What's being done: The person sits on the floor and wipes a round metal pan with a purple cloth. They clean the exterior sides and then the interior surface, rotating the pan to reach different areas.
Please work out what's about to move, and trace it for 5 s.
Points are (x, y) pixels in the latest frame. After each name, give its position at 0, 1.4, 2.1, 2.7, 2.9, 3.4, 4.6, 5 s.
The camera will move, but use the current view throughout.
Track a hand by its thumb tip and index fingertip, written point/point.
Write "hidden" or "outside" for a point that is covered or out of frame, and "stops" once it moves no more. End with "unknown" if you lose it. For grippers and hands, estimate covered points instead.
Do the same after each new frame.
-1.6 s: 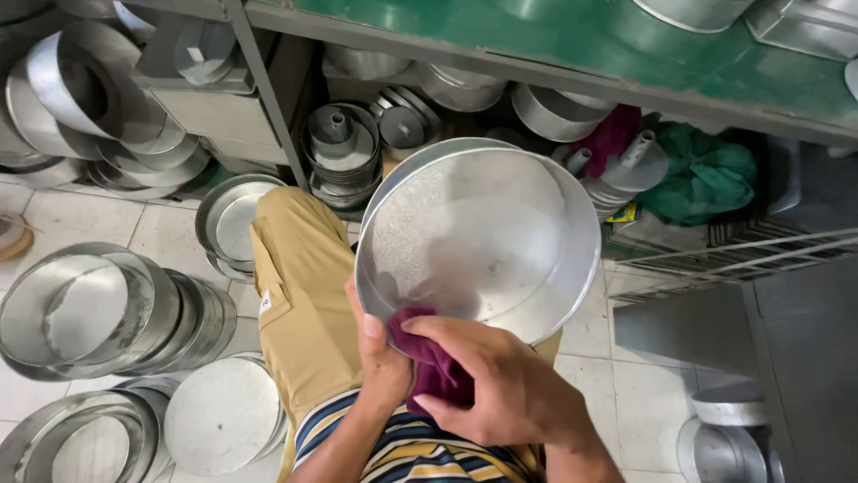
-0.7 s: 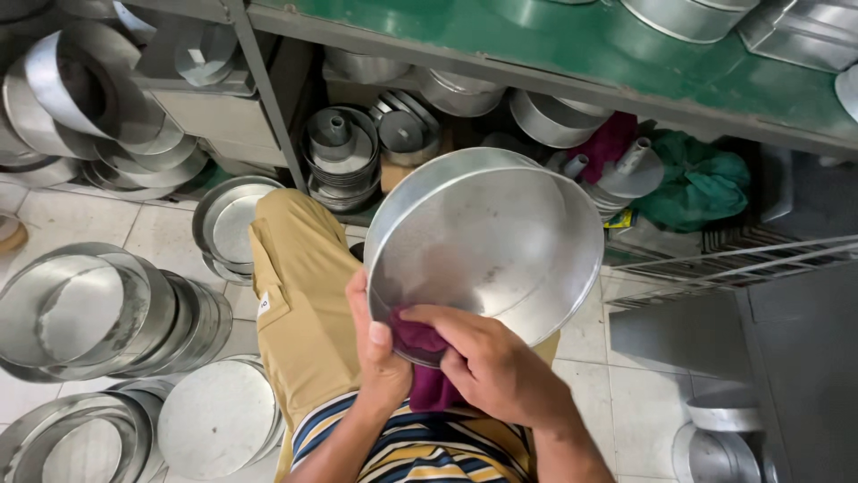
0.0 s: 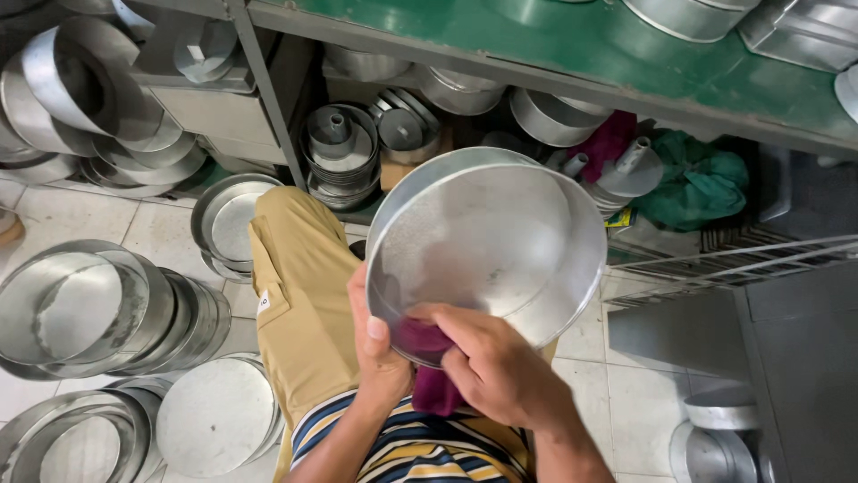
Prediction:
round aluminum cake pan: (485, 255) (466, 253) (492, 257) (485, 251) (493, 260) (472, 249) (465, 247) (456, 239)
left hand: (375, 332)/(391, 277) (366, 328)/(367, 276) (400, 335)/(397, 275) (384, 331)/(387, 271) (392, 336)/(397, 276) (378, 328)/(378, 270) (373, 317)/(365, 263) (397, 316)/(387, 267)
right hand: (455, 350)/(414, 328) (432, 374)/(408, 343) (423, 374)/(399, 323) (420, 421)/(423, 359) (426, 393)/(405, 346) (460, 363)/(423, 346) (434, 359)/(408, 334) (411, 358)/(398, 339)

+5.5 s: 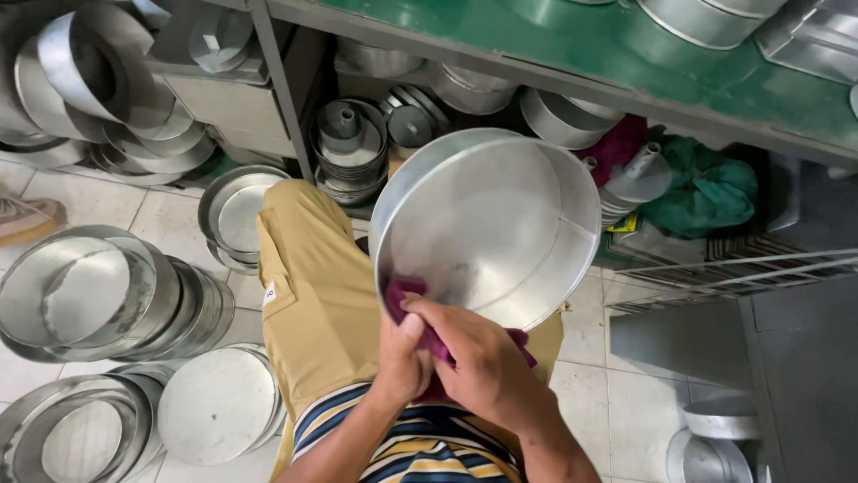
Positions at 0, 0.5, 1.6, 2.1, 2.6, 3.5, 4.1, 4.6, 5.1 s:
round aluminum cake pan: (484, 236) (486, 239) (483, 239) (489, 250) (481, 249) (502, 244) (491, 239) (489, 237) (465, 230)
purple wiping cloth: (430, 335) (425, 339) (417, 352) (425, 358) (437, 361) (443, 355) (433, 337) stops
left hand: (420, 320)/(417, 309) (382, 340)/(412, 299) (356, 332)/(426, 305) (366, 326)/(426, 296) (360, 311)/(413, 277) (396, 329)/(428, 279) (427, 326)/(438, 307) (398, 335)/(439, 302) (371, 332)/(399, 279)
right hand: (435, 347)/(410, 313) (421, 356)/(401, 315) (443, 375)/(402, 327) (440, 363)/(406, 324) (455, 357)/(426, 332) (476, 361)/(430, 333) (450, 344)/(417, 313) (443, 350)/(422, 318) (458, 355)/(427, 317)

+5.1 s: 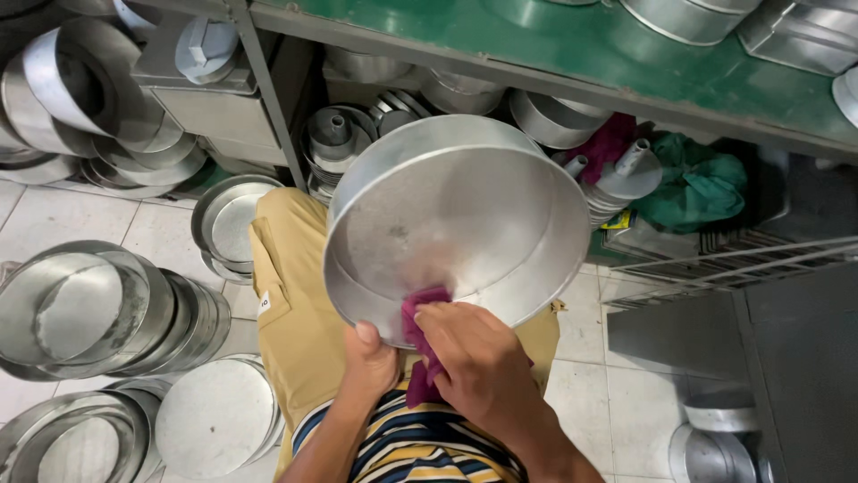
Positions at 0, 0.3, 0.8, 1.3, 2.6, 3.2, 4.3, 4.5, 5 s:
round aluminum cake pan: (456, 232) (459, 223) (485, 247) (498, 261) (493, 257) (483, 256) (478, 300) (478, 303) (486, 318)
purple wiping cloth: (424, 343) (418, 342) (423, 354) (418, 350) (426, 357) (425, 355) (477, 356) (488, 341) (481, 361)
left hand: (364, 338)/(391, 283) (424, 325)/(418, 305) (370, 348)/(385, 275) (370, 333)/(430, 304) (372, 340)/(402, 296) (384, 324)/(401, 307) (415, 335)/(405, 315) (421, 342)/(400, 273) (425, 350)/(411, 258)
right hand: (451, 358)/(419, 321) (443, 365)/(407, 319) (426, 355)/(408, 328) (438, 362)/(400, 321) (435, 368)/(401, 334) (437, 347)/(394, 321) (459, 282)/(449, 248) (492, 263)/(496, 229) (465, 277)/(465, 258)

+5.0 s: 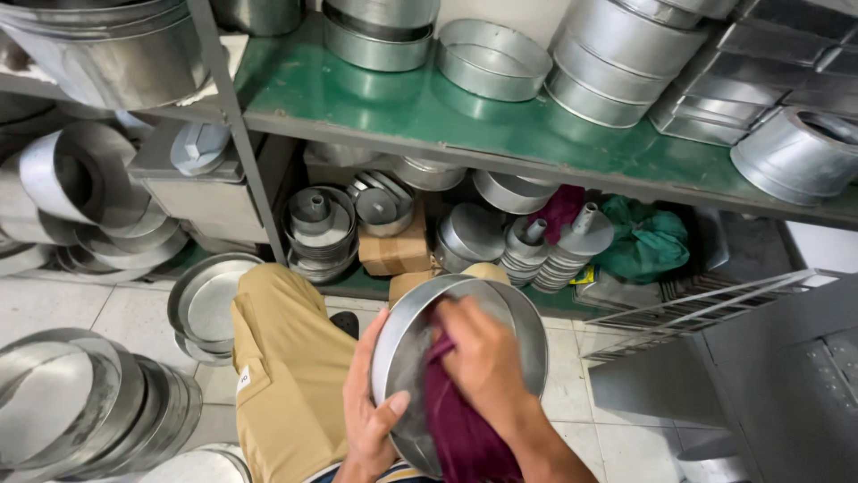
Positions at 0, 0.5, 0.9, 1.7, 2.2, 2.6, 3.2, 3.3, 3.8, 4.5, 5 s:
purple wiping cloth: (459, 416) (453, 427) (445, 420) (454, 444) (453, 434) (454, 430) (451, 435) (449, 456) (453, 458) (478, 430) (469, 448)
left hand: (404, 405)/(387, 321) (402, 405)/(390, 318) (402, 396)/(394, 315) (393, 390)/(388, 316) (394, 400)/(384, 316) (399, 402)/(390, 318) (397, 396)/(387, 316) (392, 389)/(385, 316) (387, 388)/(387, 319) (394, 389)/(391, 318) (395, 388)/(393, 319)
right hand: (438, 336)/(437, 318) (429, 361)/(417, 340) (426, 359)/(422, 335) (408, 379)/(386, 360) (446, 364)/(409, 341) (449, 348)/(431, 325) (434, 355)/(419, 325) (402, 388)/(384, 372) (408, 400)/(387, 387) (469, 343)/(452, 307) (440, 376)/(404, 341)

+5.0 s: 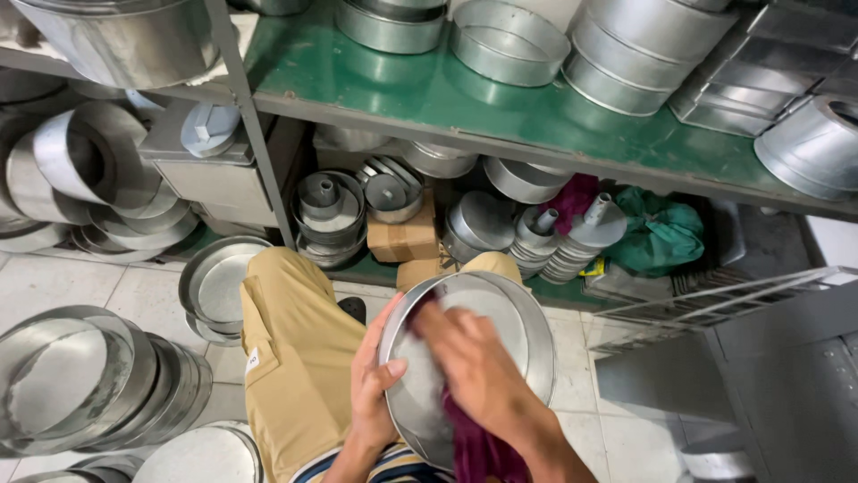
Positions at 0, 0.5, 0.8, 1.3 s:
right hand: (447, 365)/(411, 329) (428, 384)/(396, 367) (445, 353)/(406, 326) (456, 374)/(401, 341)

